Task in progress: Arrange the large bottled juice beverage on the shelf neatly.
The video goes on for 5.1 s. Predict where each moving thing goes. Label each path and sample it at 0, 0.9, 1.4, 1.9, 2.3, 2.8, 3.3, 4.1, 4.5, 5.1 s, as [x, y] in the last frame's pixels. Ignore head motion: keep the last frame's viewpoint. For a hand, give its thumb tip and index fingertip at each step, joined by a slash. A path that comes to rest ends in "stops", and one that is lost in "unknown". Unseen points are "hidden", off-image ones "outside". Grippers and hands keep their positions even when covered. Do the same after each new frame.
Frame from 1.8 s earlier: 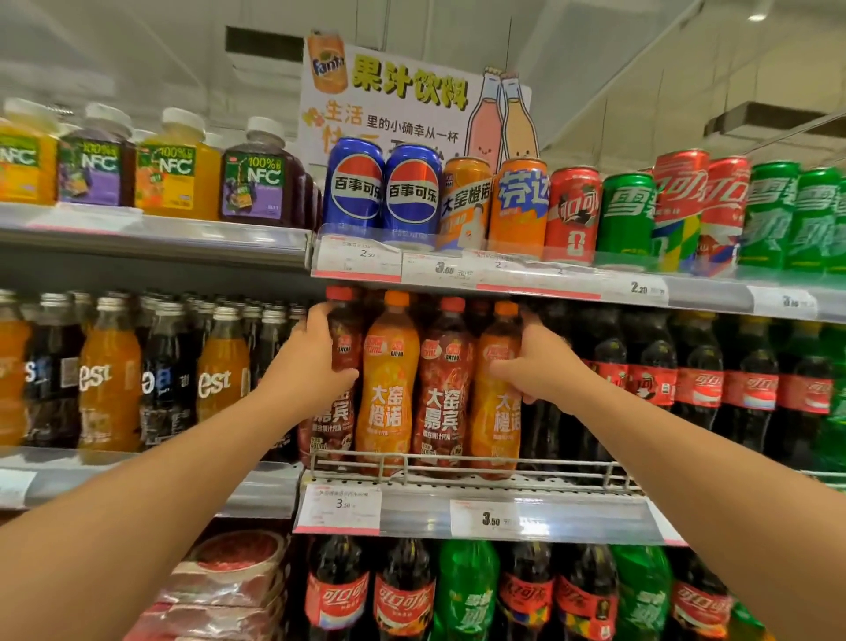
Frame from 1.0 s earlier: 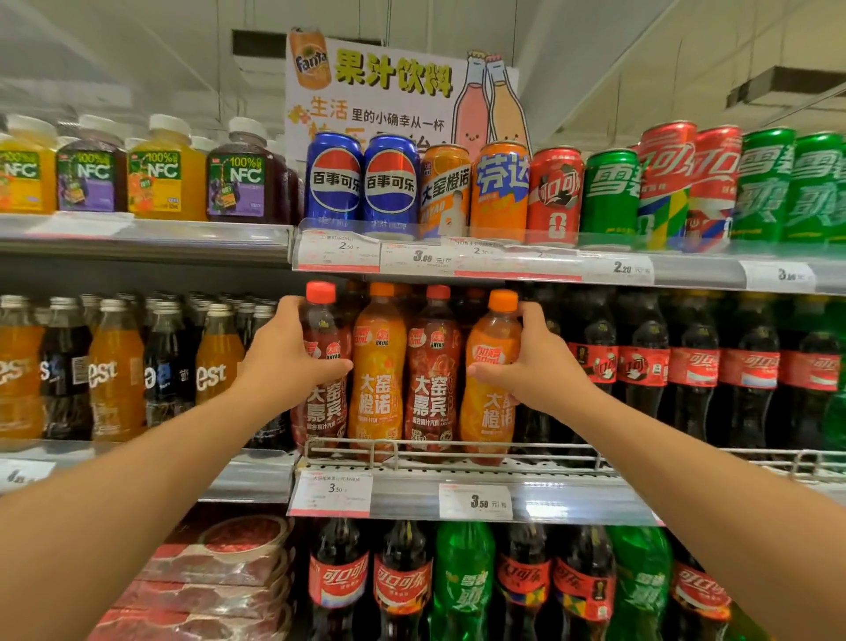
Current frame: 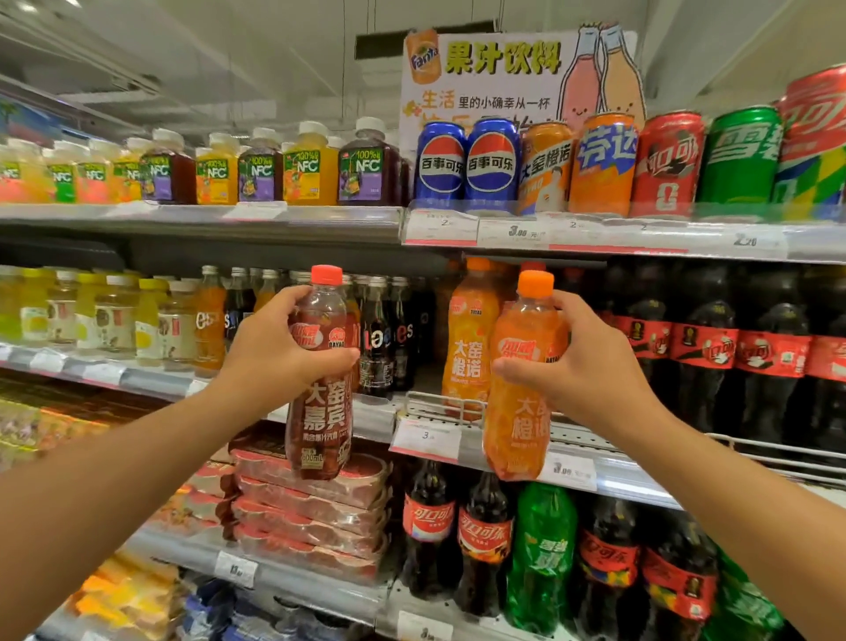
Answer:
dark red Dayao soda bottle with red cap: [321, 377] [282, 381] [269, 383] [267, 394] [272, 394] [286, 395] [387, 450] [643, 338] [596, 331] [583, 355]
orange Dayao soda bottle with orange cap: [524, 378] [395, 307] [388, 314] [402, 331] [421, 336] stops
left hand: [358, 356]/[323, 291] [287, 360]/[281, 303] [279, 366]/[269, 309] [279, 378]/[272, 319] [285, 378]/[274, 320] [296, 380]/[289, 317] [396, 450]/[395, 359] [491, 449]/[465, 391] [491, 455]/[468, 392] [477, 450]/[470, 395]
right hand: [493, 366]/[526, 294] [377, 294]/[421, 241] [369, 304]/[405, 256] [385, 309]/[416, 284] [399, 310]/[445, 291] [355, 303]/[389, 278] [348, 398]/[403, 360] [646, 308]/[666, 270] [586, 309]/[607, 267] [563, 310]/[587, 311]

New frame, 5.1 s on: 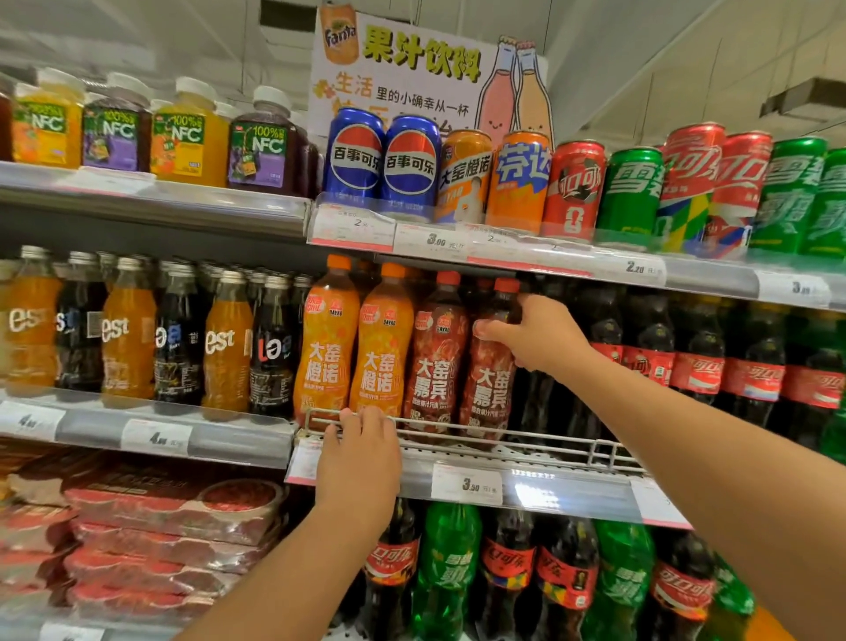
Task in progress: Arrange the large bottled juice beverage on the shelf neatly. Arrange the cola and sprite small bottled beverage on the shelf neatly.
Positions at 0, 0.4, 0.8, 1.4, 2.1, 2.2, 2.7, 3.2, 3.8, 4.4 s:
green Sprite bottle with yellow cap: [447, 568] [447, 568] [447, 568] [447, 568] [447, 568] [447, 568] [447, 568] [458, 568] [467, 580] [503, 627]
left hand: [385, 469]/[379, 411] [389, 469]/[381, 413] [401, 479]/[380, 416] [396, 479]/[375, 409] [466, 568]/[447, 517] [509, 617]/[497, 561] [489, 515]/[456, 488] [500, 533]/[472, 500] [525, 586]/[472, 532] [573, 618]/[524, 571]
right hand: [476, 323]/[498, 324] [475, 323]/[504, 305] [492, 478]/[492, 443] [504, 503]/[498, 462] [627, 553]/[622, 491] [626, 558]/[624, 488] [634, 568]/[632, 487] [634, 569]/[633, 487] outside/[665, 580] [660, 528]/[676, 526]

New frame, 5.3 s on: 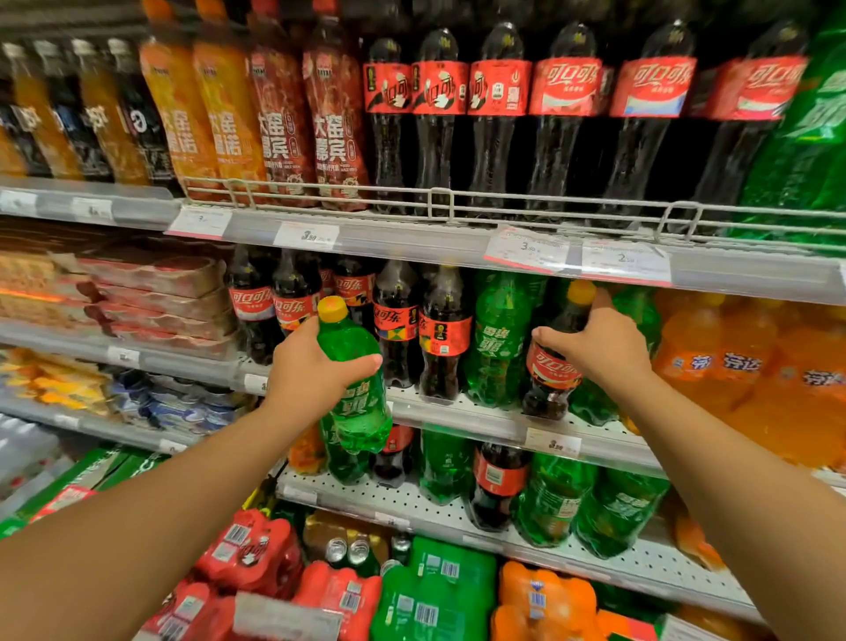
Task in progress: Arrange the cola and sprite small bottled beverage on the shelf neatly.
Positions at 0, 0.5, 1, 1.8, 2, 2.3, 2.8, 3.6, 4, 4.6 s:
green Sprite bottle with yellow cap: [354, 377] [293, 383] [217, 387] [177, 390] [179, 388] [185, 385] [204, 394] [397, 468] [576, 446] [585, 355]
Coca-Cola bottle with yellow cap: [558, 354] [512, 361] [296, 324] [333, 318] [344, 319] stops
left hand: [382, 359]/[348, 336] [312, 359]/[290, 332] [220, 373]/[216, 336] [177, 374]/[176, 345] [185, 371]/[182, 341] [188, 369]/[190, 339] [210, 382]/[215, 346] [421, 482]/[419, 342] [572, 430]/[560, 336] [452, 316]/[485, 236]
right hand: [532, 330]/[587, 316] [479, 370]/[509, 323] [255, 325]/[297, 296] [306, 282]/[345, 280] [318, 283]/[355, 278] [314, 285]/[359, 287] [294, 339]/[335, 305] [371, 413]/[409, 414] [582, 406]/[586, 394] [587, 323]/[599, 325]

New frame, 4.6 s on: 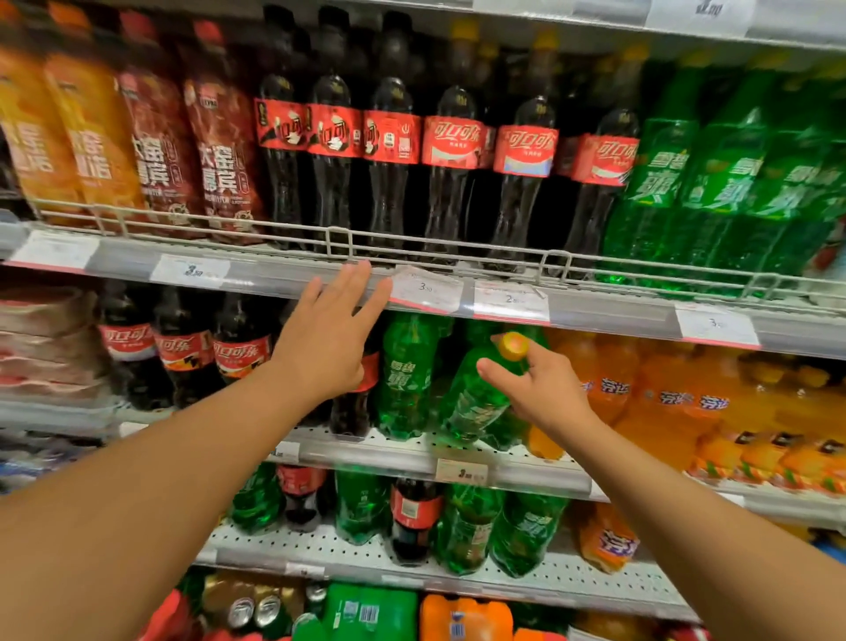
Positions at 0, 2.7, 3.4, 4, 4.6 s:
green Sprite bottle with yellow cap: [482, 390] [459, 382] stops
right hand: [480, 361]/[494, 360] [518, 332]/[519, 344] [510, 330]/[532, 356] [569, 417]/[583, 365] [531, 386]/[532, 298]

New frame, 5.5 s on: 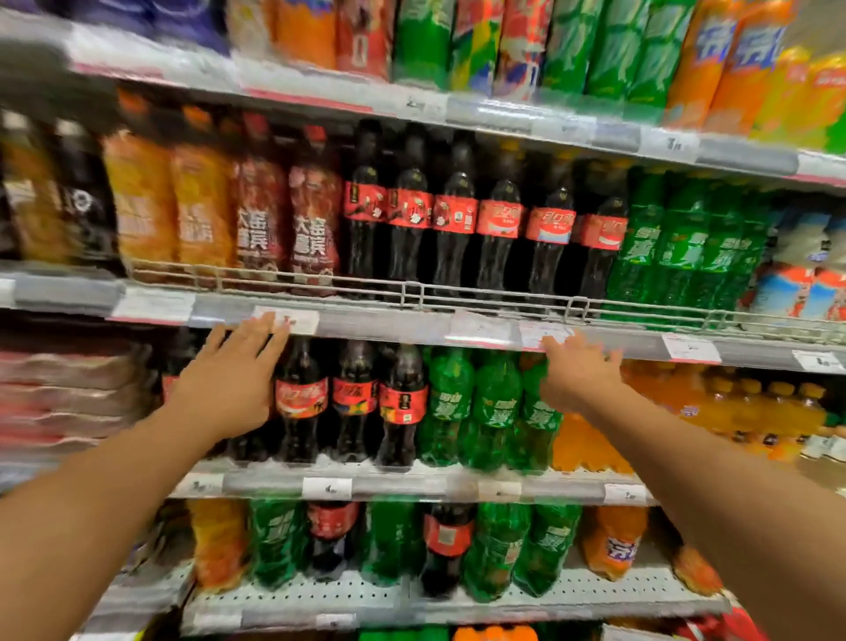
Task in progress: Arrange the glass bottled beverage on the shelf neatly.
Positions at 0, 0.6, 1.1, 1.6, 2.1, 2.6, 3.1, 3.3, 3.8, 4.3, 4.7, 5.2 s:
orange est soda glass bottle: hidden [37, 200] [37, 200] [37, 200] [37, 200] [37, 200] [37, 200] [37, 200] [37, 200] [55, 210] [47, 209] outside
left hand: [272, 389]/[282, 318] [191, 380]/[216, 308] [76, 355]/[94, 286] outside outside outside outside outside outside outside outside outside
right hand: [551, 385]/[546, 330] [299, 379]/[292, 314] [292, 376]/[291, 320] [66, 194]/[68, 128] outside outside outside/[14, 269] outside/[8, 269] outside outside/[25, 106] outside/[29, 111] outside

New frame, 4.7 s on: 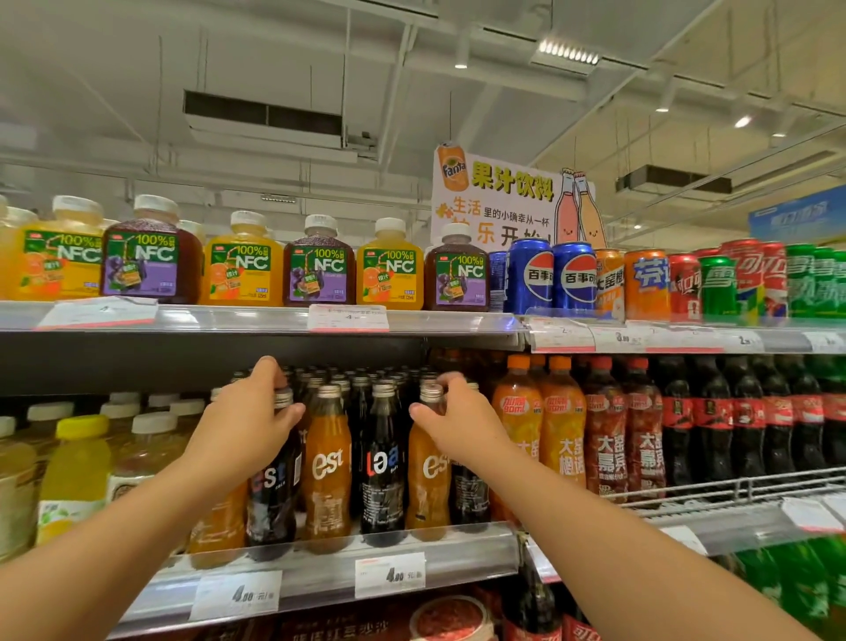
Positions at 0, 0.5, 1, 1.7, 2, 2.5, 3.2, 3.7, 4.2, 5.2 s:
dark est cola glass bottle: [272, 473] [263, 452] [68, 543] [21, 587] [63, 574] [201, 565] [414, 454] [435, 446] [430, 458] [429, 460]
orange est soda glass bottle: [428, 463] [419, 447] [295, 464] [283, 468] [282, 470] [263, 471] stops
left hand: [303, 401]/[283, 379] [286, 373]/[267, 354] [134, 415]/[108, 399] [95, 449]/[70, 436] [121, 442]/[95, 430] [246, 437]/[222, 421] [324, 502]/[334, 483] [253, 637]/[273, 577] [244, 607]/[268, 565] outside/[135, 607]
right hand: [411, 402]/[432, 377] [396, 388]/[406, 382] [261, 385]/[277, 382] [259, 393]/[295, 386] [254, 403]/[297, 392] [171, 561]/[207, 485] [388, 434]/[407, 396] [415, 425]/[442, 381] [406, 435]/[447, 388] outside/[290, 566]

